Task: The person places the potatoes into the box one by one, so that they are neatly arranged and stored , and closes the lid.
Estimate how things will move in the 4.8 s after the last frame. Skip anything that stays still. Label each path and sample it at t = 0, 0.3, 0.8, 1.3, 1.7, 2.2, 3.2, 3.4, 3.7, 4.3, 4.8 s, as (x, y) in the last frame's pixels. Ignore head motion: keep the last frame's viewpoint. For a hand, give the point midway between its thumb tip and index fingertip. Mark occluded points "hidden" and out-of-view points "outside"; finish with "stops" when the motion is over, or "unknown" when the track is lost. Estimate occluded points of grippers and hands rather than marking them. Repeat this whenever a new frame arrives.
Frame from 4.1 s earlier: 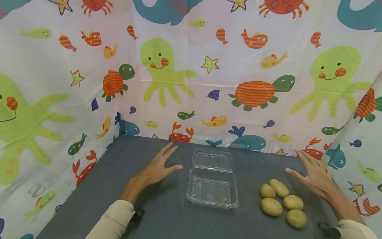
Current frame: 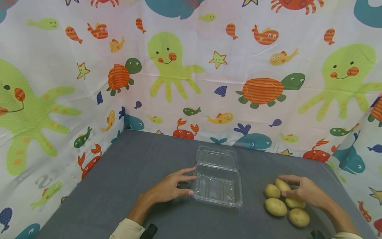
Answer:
oblong yellow potato: (283, 187) (283, 187) (284, 185) (284, 181) (279, 178) (271, 175) (253, 175) (250, 175) (245, 175) (234, 176) (225, 177)
right hand: (279, 184) (279, 184) (280, 181) (280, 177) (275, 175) (268, 171) (250, 172) (248, 173) (243, 173) (232, 174) (223, 175)

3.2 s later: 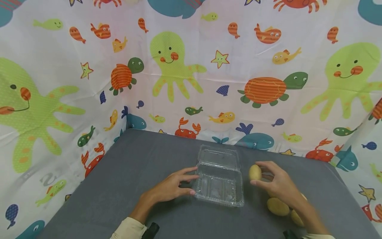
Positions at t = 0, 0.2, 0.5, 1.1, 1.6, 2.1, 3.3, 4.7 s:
oblong yellow potato: (255, 174) (252, 174) (247, 174) (236, 175) (227, 176) (220, 177) (211, 177) (206, 181)
right hand: (253, 171) (250, 172) (245, 172) (235, 173) (225, 174) (219, 175) (209, 175) (204, 179)

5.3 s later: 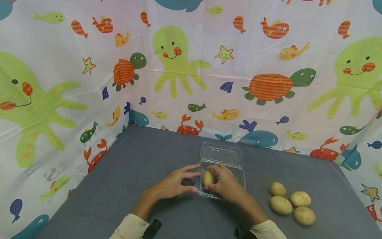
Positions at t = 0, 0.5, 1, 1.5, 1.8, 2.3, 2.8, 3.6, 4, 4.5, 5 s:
right hand: (206, 177) (206, 178) (207, 177) (209, 175) (213, 171) (221, 169) (229, 166) (254, 160) (264, 161) (270, 163) (272, 169)

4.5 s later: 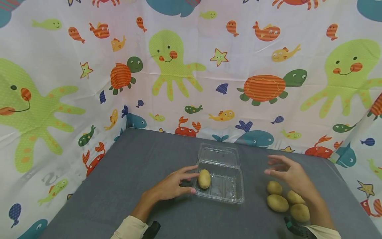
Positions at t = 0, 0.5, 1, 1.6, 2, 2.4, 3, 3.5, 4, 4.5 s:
small round yellow potato: (275, 189) (275, 189) (275, 189) (275, 189) (275, 189) (275, 189) (274, 187) (273, 187) (272, 183) (271, 178)
right hand: (266, 162) (268, 168) (270, 171) (271, 176) (272, 179) (271, 182) (272, 182) (270, 183) (270, 180) (268, 175)

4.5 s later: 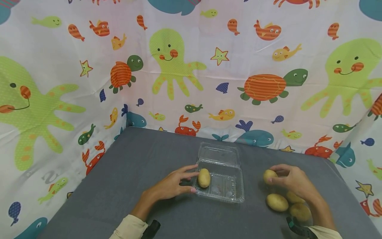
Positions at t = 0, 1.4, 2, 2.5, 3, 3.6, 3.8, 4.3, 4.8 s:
small round yellow potato: (270, 177) (264, 167) (259, 165) (255, 166) (250, 168) (246, 168) (245, 169) (241, 170) (235, 171)
right hand: (268, 174) (262, 165) (258, 163) (254, 165) (250, 166) (244, 166) (243, 167) (240, 168) (234, 171)

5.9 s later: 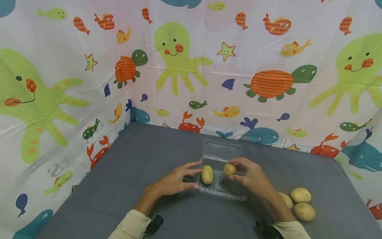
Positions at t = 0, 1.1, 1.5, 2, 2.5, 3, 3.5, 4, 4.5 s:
small round yellow potato: (230, 170) (222, 173) (221, 174) (221, 176) (221, 177) stops
right hand: (230, 170) (222, 174) (221, 174) (221, 176) (221, 177) (221, 176) (224, 175) (228, 171) (236, 168)

